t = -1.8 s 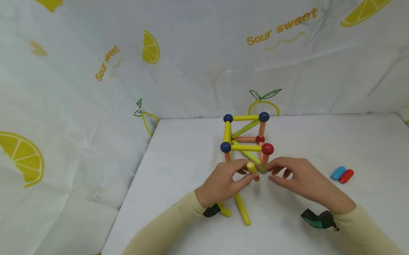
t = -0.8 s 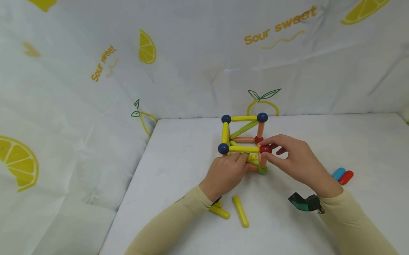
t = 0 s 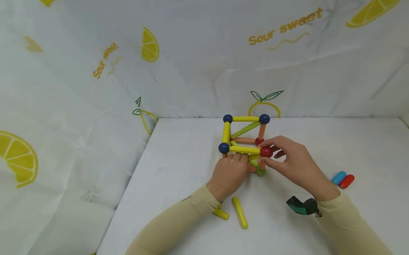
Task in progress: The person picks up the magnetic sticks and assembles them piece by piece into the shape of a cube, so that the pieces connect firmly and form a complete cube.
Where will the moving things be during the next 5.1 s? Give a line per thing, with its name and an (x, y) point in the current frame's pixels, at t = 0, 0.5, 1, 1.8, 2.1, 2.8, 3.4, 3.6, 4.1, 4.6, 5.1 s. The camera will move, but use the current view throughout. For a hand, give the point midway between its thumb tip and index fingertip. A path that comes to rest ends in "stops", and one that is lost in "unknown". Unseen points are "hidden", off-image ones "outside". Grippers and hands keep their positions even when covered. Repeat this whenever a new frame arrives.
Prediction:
long yellow magnetic stick: (219, 205) (219, 205) (219, 205) (219, 205) (219, 205) (212, 201) (248, 159) (248, 156) (245, 151) stops
left hand: (251, 164) (246, 165) (228, 171) (228, 143) (222, 152) (216, 201) (253, 164) (253, 159) (249, 155) (248, 154) (224, 216)
right hand: (267, 155) (264, 155) (270, 135) (273, 166) (272, 168) (276, 154) (275, 154) (275, 154) (273, 153) (274, 152) (333, 171)

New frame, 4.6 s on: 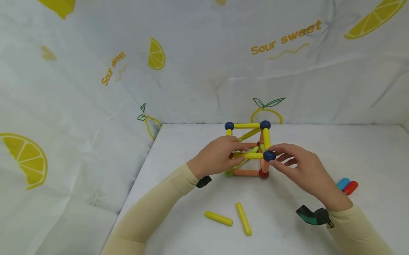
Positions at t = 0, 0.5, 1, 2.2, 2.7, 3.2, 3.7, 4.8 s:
long yellow magnetic stick: (219, 218) (219, 220) (223, 201) (244, 184) (249, 176) (248, 174) (243, 167) (240, 163)
short red magnetic stick: (350, 188) (350, 188) (353, 191) (267, 185) (263, 184) (265, 182) (261, 178) (255, 171)
left hand: (251, 158) (227, 220) (229, 206) (253, 185) (256, 179) (257, 176) (253, 170) (251, 166)
right hand: (277, 157) (335, 176) (359, 195) (267, 189) (267, 188) (268, 186) (280, 170) (265, 178)

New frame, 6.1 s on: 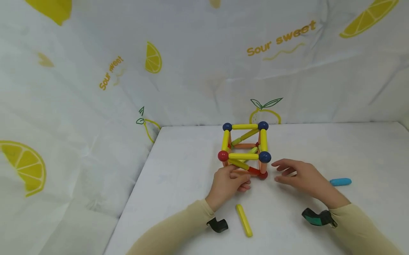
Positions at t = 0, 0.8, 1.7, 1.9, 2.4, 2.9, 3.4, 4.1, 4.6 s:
long yellow magnetic stick: (244, 220) (244, 220) (246, 216) (243, 196) (242, 184) (244, 188) (243, 138) (241, 142) (241, 142)
short blue magnetic stick: (341, 182) (341, 182) (341, 180) (320, 182) (265, 185) (267, 177) (258, 128) (252, 133) (253, 133)
left hand: (254, 174) (257, 169) (249, 214) (248, 199) (247, 186) (250, 189) (248, 150) stops
right hand: (279, 174) (268, 176) (346, 182) (325, 184) (268, 191) (271, 178) (264, 131) (261, 129) (263, 127)

